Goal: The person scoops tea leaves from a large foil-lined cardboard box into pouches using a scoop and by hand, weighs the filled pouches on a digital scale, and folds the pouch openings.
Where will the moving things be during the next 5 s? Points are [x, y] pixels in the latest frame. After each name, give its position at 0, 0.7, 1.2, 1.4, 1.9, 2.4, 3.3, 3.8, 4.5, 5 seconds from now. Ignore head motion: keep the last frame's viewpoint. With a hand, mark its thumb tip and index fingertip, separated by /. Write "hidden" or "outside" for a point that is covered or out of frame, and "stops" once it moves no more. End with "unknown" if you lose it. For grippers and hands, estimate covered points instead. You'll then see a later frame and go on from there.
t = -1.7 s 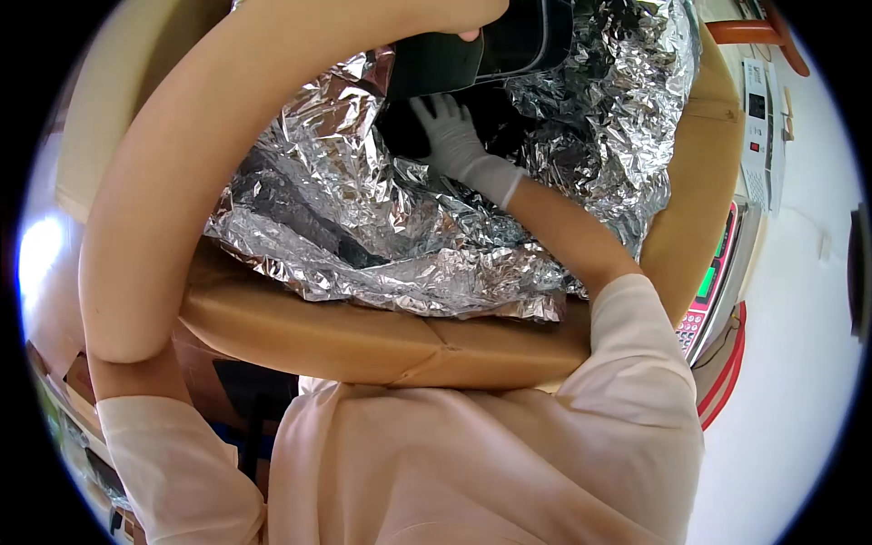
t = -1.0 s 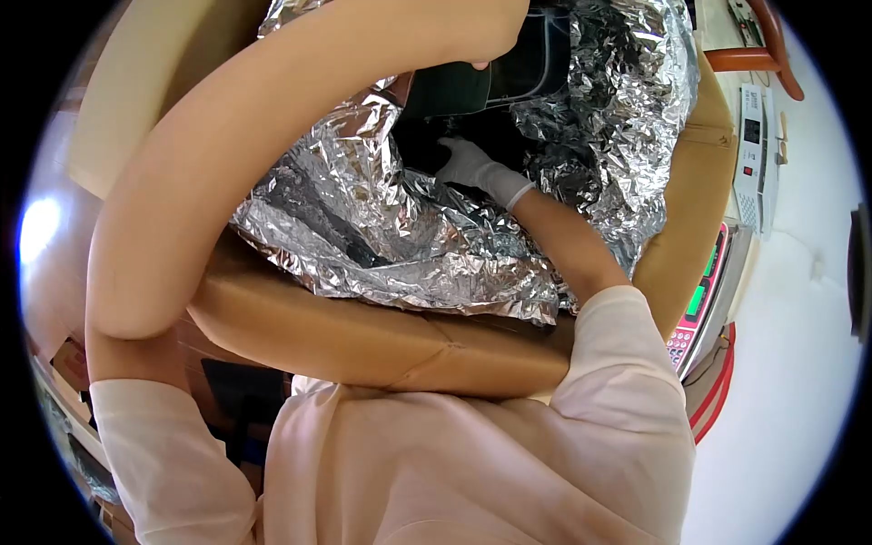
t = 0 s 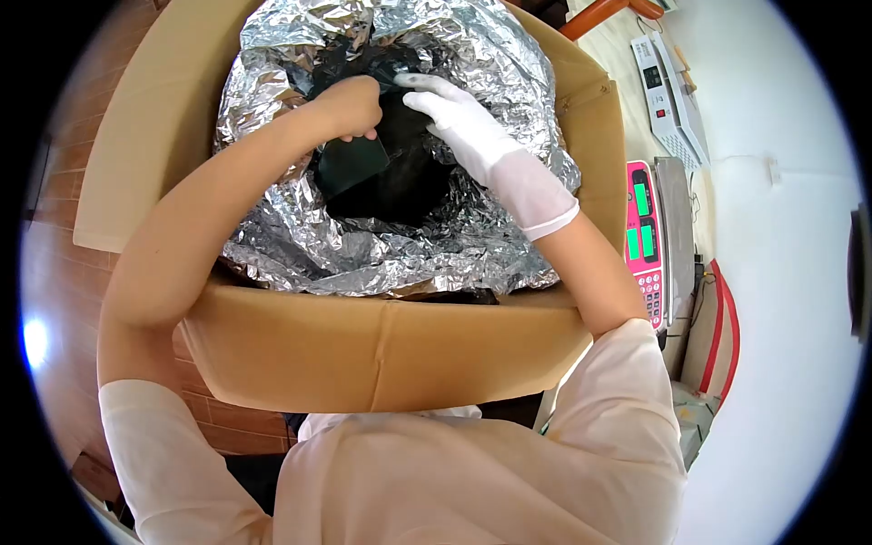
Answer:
green and silver stand-up tea pouch: [362, 147] [379, 104] [366, 106] [362, 115] [385, 107] [375, 116] [381, 136] [389, 142] [410, 135] [427, 141]
left hand: [367, 112]/[363, 129] [370, 56]/[362, 62] [362, 47]/[367, 60] [349, 63]/[358, 78] [370, 55]/[366, 67] [350, 84]/[347, 84] [374, 100]/[375, 106] [384, 100]/[390, 108] [411, 95]/[430, 82] [389, 48]/[407, 39]
right hand: [407, 99]/[402, 84] [330, 257]/[337, 241] [357, 246]/[346, 230] [384, 174]/[388, 151] [383, 205]/[361, 158] [385, 205]/[379, 183] [450, 74]/[428, 71] [479, 124]/[459, 120] [442, 165]/[454, 168] [483, 142]/[483, 147]

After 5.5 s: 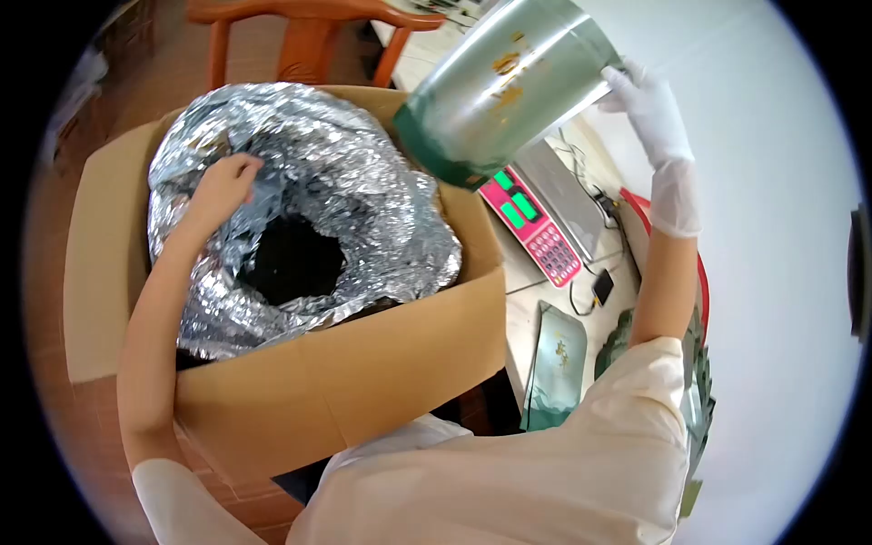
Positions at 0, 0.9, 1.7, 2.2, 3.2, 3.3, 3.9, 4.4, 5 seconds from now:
green and silver stand-up tea pouch: [501, 89] [607, 172] [609, 174] [614, 174] [614, 174] [614, 174] [614, 174] [612, 167] [374, 61]
left hand: [254, 164]/[257, 166] [256, 189]/[261, 188] [259, 192]/[264, 189] [259, 189]/[265, 185] [269, 193]/[277, 186] [272, 197]/[278, 189] [268, 211]/[271, 200] [272, 196]/[278, 188] [226, 110]/[305, 111]
right hand: [603, 72]/[601, 67] [663, 156]/[674, 151] [671, 156]/[684, 154] [567, 275]/[579, 293] [550, 348]/[553, 353] [547, 347]/[551, 352] [633, 228]/[633, 220] [641, 130]/[649, 124] outside

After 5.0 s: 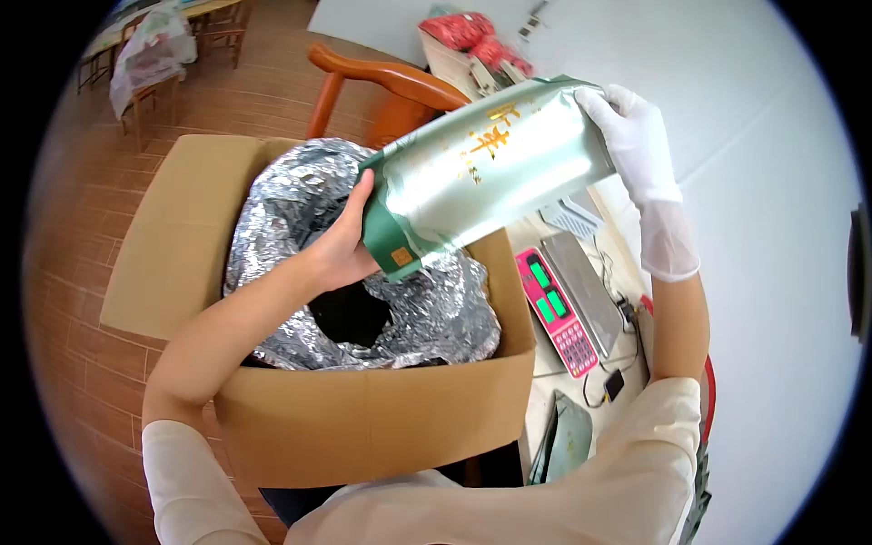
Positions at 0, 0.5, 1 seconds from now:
green and silver stand-up tea pouch: [484, 170] [473, 210] [466, 188]
left hand: [365, 168]/[416, 189] [350, 171]/[392, 191] [349, 169]/[387, 186]
right hand: [588, 93]/[586, 99] [541, 192]/[538, 181] [498, 163]/[482, 154]

